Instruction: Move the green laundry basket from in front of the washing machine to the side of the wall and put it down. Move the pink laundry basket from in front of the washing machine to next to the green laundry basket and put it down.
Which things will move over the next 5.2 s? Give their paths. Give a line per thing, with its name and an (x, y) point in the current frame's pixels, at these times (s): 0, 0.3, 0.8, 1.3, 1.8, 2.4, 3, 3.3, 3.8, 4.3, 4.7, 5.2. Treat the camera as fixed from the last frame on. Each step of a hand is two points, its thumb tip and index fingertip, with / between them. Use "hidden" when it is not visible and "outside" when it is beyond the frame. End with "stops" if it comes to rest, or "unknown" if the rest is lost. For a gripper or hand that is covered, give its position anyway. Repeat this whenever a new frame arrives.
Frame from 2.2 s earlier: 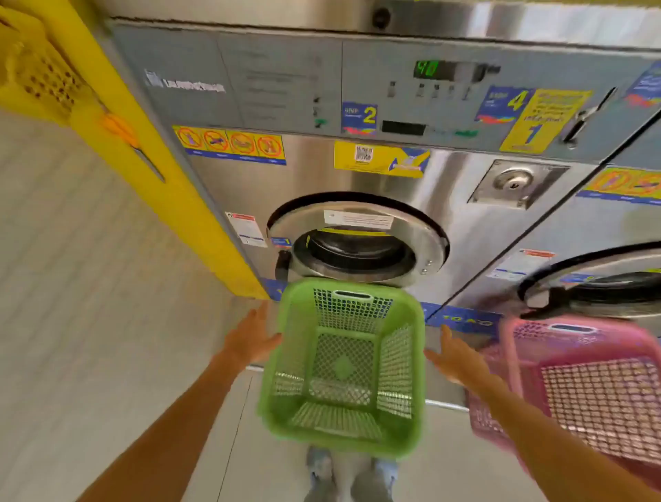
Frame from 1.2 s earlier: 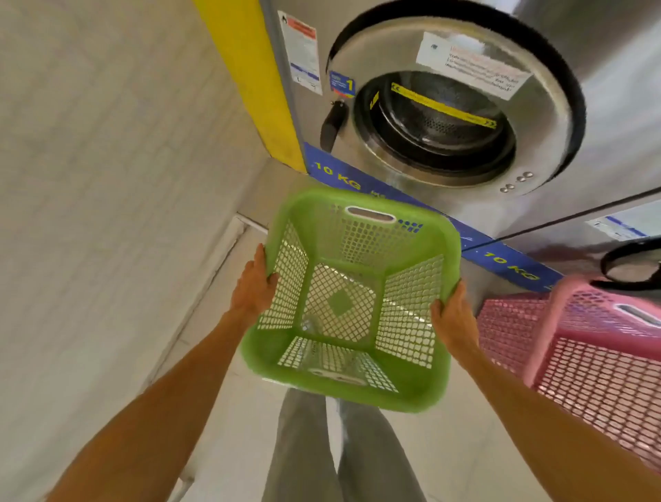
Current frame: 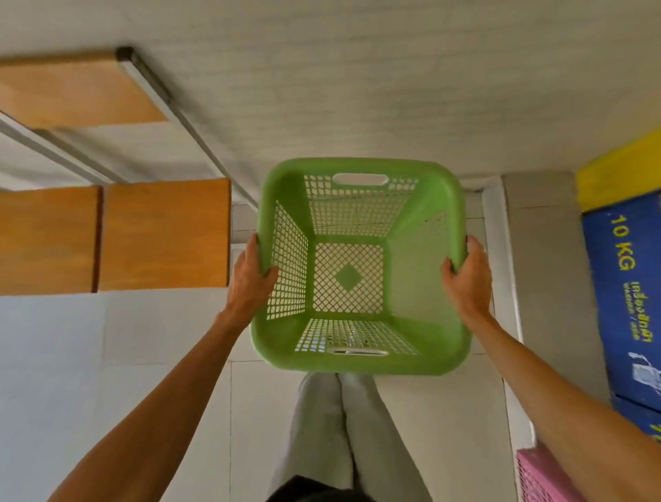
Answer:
green plastic laundry basket: (358, 267) (323, 257) (314, 243) (310, 240) (295, 241) stops
pink plastic laundry basket: (545, 479) (545, 479) (545, 479) (545, 479) (545, 479) (545, 479) (545, 479) (545, 479) (545, 479) outside outside outside
left hand: (276, 267)/(257, 235) (257, 271)/(236, 237) (258, 258)/(244, 231) (255, 256)/(243, 228) (260, 246)/(253, 226) (386, 343)/(399, 299) outside outside outside outside outside outside
right hand: (445, 259)/(465, 239) (389, 258)/(400, 227) (365, 244)/(377, 218) (360, 242)/(373, 216) (351, 242)/(368, 231) (505, 412)/(521, 403) outside outside outside outside outside outside

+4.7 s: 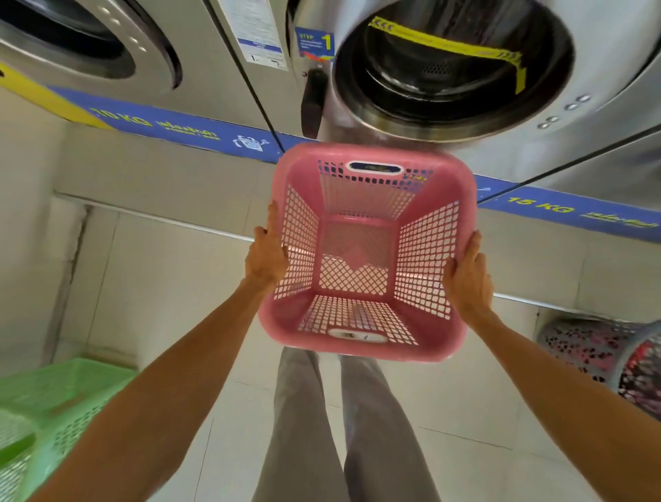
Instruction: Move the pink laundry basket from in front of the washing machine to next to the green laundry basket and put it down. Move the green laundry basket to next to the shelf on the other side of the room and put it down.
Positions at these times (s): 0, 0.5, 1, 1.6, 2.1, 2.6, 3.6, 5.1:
pink plastic laundry basket: (368, 253) (306, 293) (149, 315) outside (24, 294) (61, 284) (38, 278) (38, 278)
left hand: (292, 243)/(273, 202) (184, 315)/(143, 282) outside outside outside (4, 355)/outside outside outside
right hand: (452, 260)/(479, 236) (373, 277)/(391, 242) (103, 263)/(109, 224) outside outside (49, 232)/(20, 210) outside outside

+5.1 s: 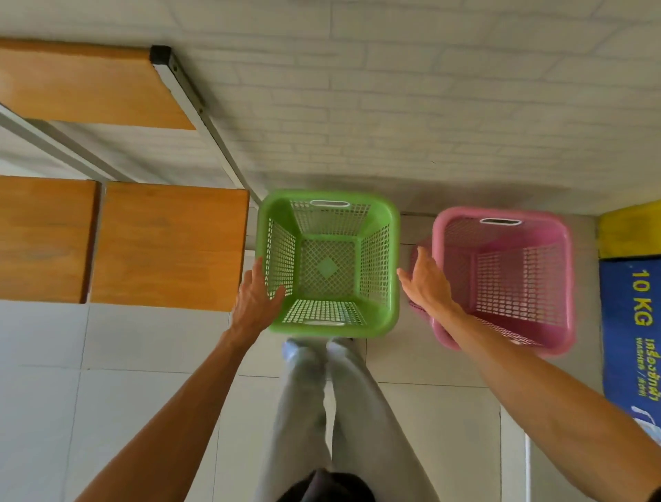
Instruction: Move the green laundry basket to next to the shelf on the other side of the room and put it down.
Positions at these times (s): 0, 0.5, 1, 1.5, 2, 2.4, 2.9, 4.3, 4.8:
green plastic laundry basket: (327, 263) (327, 262) (331, 262) (347, 277) (319, 350) outside outside outside outside
left hand: (283, 289)/(260, 259) (276, 265)/(257, 238) (271, 256)/(256, 230) (252, 265)/(223, 229) (136, 366)/(64, 318) outside outside outside outside
right hand: (399, 267)/(423, 247) (377, 264)/(402, 246) (394, 256)/(414, 238) (440, 253)/(465, 224) (466, 276)/(507, 208) (261, 432)/(247, 341) outside outside outside

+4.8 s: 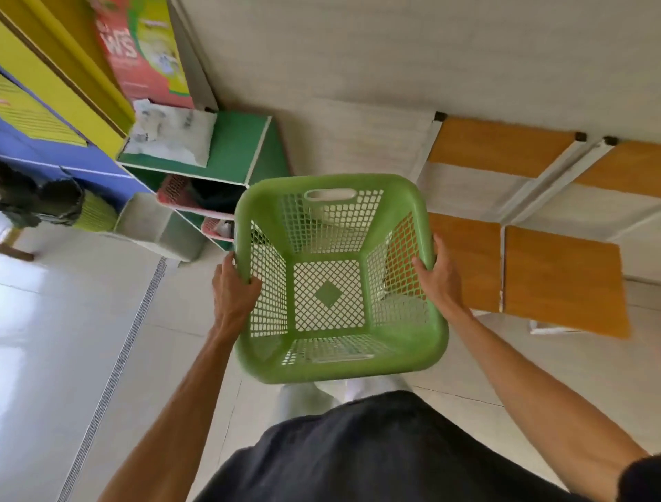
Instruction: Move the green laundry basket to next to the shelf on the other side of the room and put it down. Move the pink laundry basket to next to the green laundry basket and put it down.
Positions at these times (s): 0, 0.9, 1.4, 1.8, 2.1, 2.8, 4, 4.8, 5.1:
green plastic laundry basket: (339, 279) (338, 252) (341, 243) (338, 247) (337, 247) (341, 248) (341, 248) (341, 248) hidden
left hand: (256, 279)/(236, 256) (286, 231)/(282, 213) (289, 231)/(288, 214) (292, 233)/(289, 218) (291, 234)/(290, 221) (300, 242)/(291, 222) (394, 205)/(397, 186) outside outside
right hand: (413, 257)/(434, 234) (389, 256)/(402, 239) (386, 248)/(391, 232) (380, 253)/(381, 237) (378, 256)/(380, 240) (376, 262)/(382, 245) (485, 295)/(504, 303) outside outside

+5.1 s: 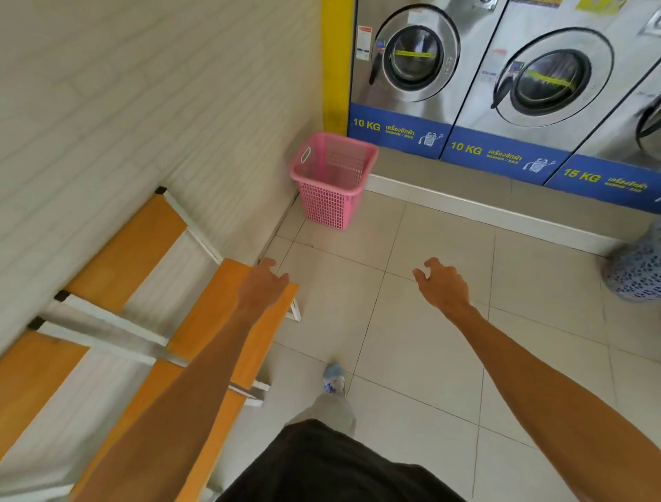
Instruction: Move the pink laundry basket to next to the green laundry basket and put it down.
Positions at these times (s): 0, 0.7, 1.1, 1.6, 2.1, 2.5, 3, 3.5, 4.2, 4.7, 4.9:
pink plastic laundry basket: (333, 179) (333, 179) (333, 179) (333, 179) (333, 179) (333, 179) (332, 178) (334, 169) (351, 135) (373, 164) (390, 185)
left hand: (286, 274)/(276, 264) (338, 164)/(319, 161) (339, 111)/(321, 112) (324, 94)/(309, 99) (340, 129)/(327, 140) (330, 164)/(317, 173) (330, 180)/(316, 186) (329, 168)/(316, 172) (358, 119)/(349, 131) (427, 150)/(425, 166) (461, 170)/(465, 189)
right hand: (416, 270)/(428, 266) (411, 146)/(419, 148) (397, 94)/(400, 97) (367, 77)/(371, 81) (355, 104)/(355, 105) (350, 132)/(348, 128) (347, 144)/(342, 139) (347, 131)/(341, 125) (349, 80)/(338, 78) (355, 99)/(340, 98) (366, 117)/(349, 118)

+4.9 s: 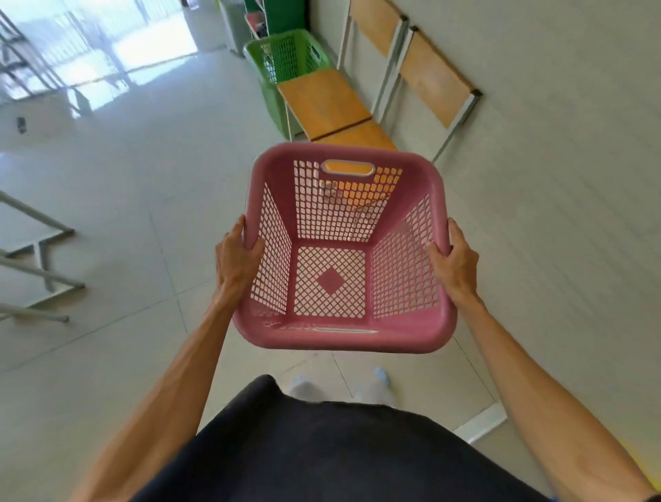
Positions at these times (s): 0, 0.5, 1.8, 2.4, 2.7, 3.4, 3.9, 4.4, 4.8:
pink plastic laundry basket: (344, 250) (251, 176) outside outside outside outside (288, 40) (289, 55) (289, 59)
left hand: (263, 234)/(244, 215) (169, 163)/(149, 150) outside outside outside outside (260, 10)/(272, 3) (264, 28)/(270, 26) (266, 33)/(272, 29)
right hand: (430, 239)/(442, 220) (317, 149)/(329, 131) outside outside outside outside/(305, 1) (300, 47)/(312, 49) (299, 66)/(312, 63) (299, 70)/(312, 65)

